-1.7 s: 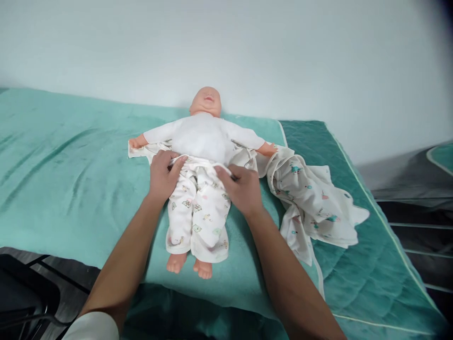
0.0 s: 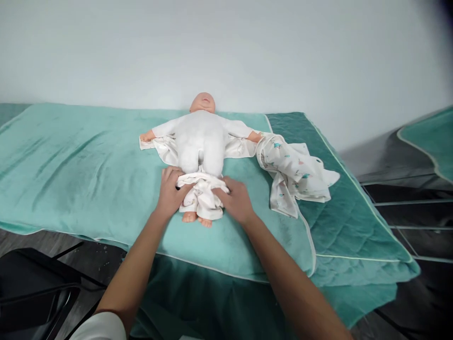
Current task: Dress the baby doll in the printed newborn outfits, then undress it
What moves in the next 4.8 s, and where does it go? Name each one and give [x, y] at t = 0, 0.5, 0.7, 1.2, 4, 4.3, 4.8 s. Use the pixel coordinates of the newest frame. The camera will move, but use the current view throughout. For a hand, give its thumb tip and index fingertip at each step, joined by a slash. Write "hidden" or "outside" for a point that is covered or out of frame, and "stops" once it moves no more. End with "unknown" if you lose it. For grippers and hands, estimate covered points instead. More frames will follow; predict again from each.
baby doll: [202, 137] [202, 137] [202, 137] [202, 137] [185, 122] [127, 124] [118, 129]
green-printed baby pants: [202, 195] [199, 198] [202, 197] [203, 208] [134, 166] stops
left hand: [191, 182]/[186, 181] [191, 201]/[184, 204] [196, 229]/[189, 205] [190, 237]/[193, 220] [161, 99]/[173, 111] [103, 112]/[114, 123] [98, 124]/[105, 134]
right hand: [213, 186]/[220, 192] [200, 220]/[208, 198] [201, 216]/[211, 197] [209, 235]/[214, 219] [178, 85]/[187, 96] [129, 94]/[145, 97] [140, 104]/[152, 113]

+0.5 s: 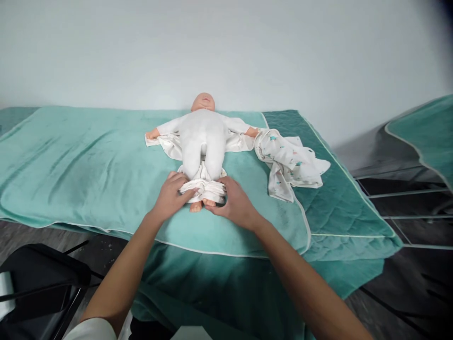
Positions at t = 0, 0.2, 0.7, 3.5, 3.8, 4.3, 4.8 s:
baby doll: [203, 134] [203, 134] [203, 134] [188, 120] [133, 123] [125, 128] [122, 128]
green-printed baby pants: [203, 189] [206, 188] [207, 196] [145, 157] [145, 157] [145, 157] hidden
green-printed baby shirt: [237, 143] [237, 143] [237, 143] [237, 143] [237, 143] [237, 143] [209, 147]
left hand: [197, 188]/[190, 192] [202, 214]/[195, 192] [199, 215]/[201, 202] [168, 97]/[177, 109] [113, 112]/[122, 121] [107, 123]/[113, 133] unknown
right hand: [206, 205]/[212, 185] [206, 202]/[215, 185] [215, 212]/[219, 200] [181, 86]/[189, 96] [135, 95]/[149, 98] [145, 105]/[155, 113] [190, 132]/[194, 132]

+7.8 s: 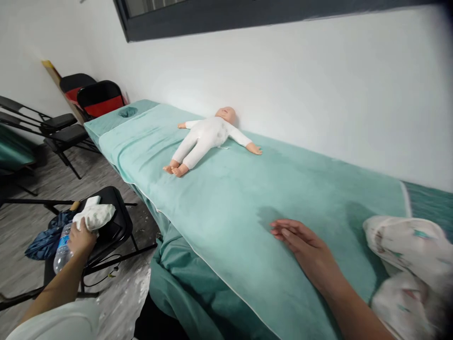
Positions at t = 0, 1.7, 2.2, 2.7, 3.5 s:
teal-and-pink printed baby shirt: [411, 264] [411, 264] [411, 264] [411, 264] [397, 241]
teal-and-pink printed baby pants: hidden outside outside outside [370, 250]

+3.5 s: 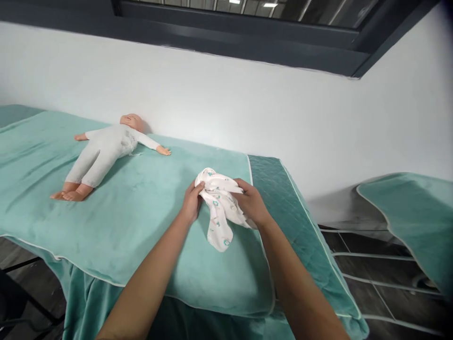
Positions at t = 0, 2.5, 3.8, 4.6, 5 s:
teal-and-pink printed baby shirt: [219, 203] [214, 199] [218, 208] [203, 201] [206, 187]
teal-and-pink printed baby pants: [237, 208] [229, 184] [262, 201] [297, 262] [297, 262]
left hand: [205, 182]/[207, 177] [214, 191]/[208, 179] [207, 190]/[203, 188] [169, 153]/[187, 148] [146, 152]/[162, 143]
right hand: [230, 191]/[226, 186] [223, 186]/[227, 173] [256, 209]/[265, 194] [235, 161]/[219, 157] [260, 172]/[252, 171]

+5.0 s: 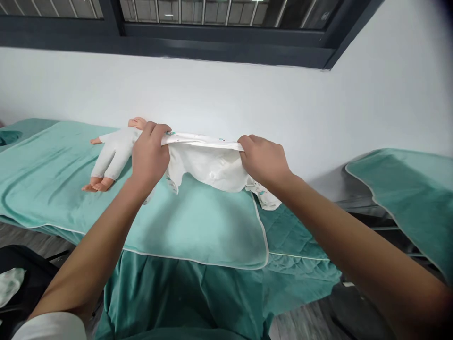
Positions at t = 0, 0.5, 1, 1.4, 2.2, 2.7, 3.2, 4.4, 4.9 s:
teal-and-pink printed baby shirt: [207, 162] [204, 175] [202, 186] [197, 190] [195, 175] [194, 176] [194, 176] [196, 179] [197, 178]
left hand: [162, 141]/[173, 134] [165, 146]/[167, 146] [164, 158]/[162, 159] [189, 181]/[191, 176] [189, 160]/[185, 153] [190, 163]/[184, 157] [187, 176]/[181, 168] [144, 159]/[143, 159] [146, 161]/[146, 159]
right hand: [246, 150]/[241, 151] [257, 155]/[243, 152] [241, 162]/[233, 158] [201, 180]/[203, 173] [202, 163]/[207, 155] [199, 166]/[206, 159] [197, 181]/[203, 171] [178, 171]/[184, 163] [171, 171]/[175, 161]

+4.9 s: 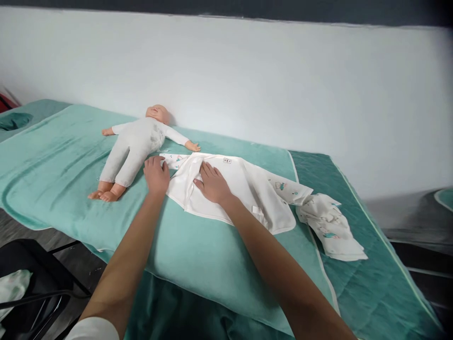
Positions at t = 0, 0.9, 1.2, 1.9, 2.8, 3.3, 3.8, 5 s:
left hand: [163, 163]/[164, 160] [187, 194]/[183, 202] [186, 192]/[181, 201] [186, 192]/[180, 202] [184, 191]/[179, 202] stops
right hand: [195, 179]/[199, 165] [290, 188]/[290, 178] [298, 191]/[298, 181] [236, 199]/[233, 184] [229, 169]/[243, 164] [226, 177]/[238, 169] [229, 177]/[242, 170] [235, 172]/[249, 166]

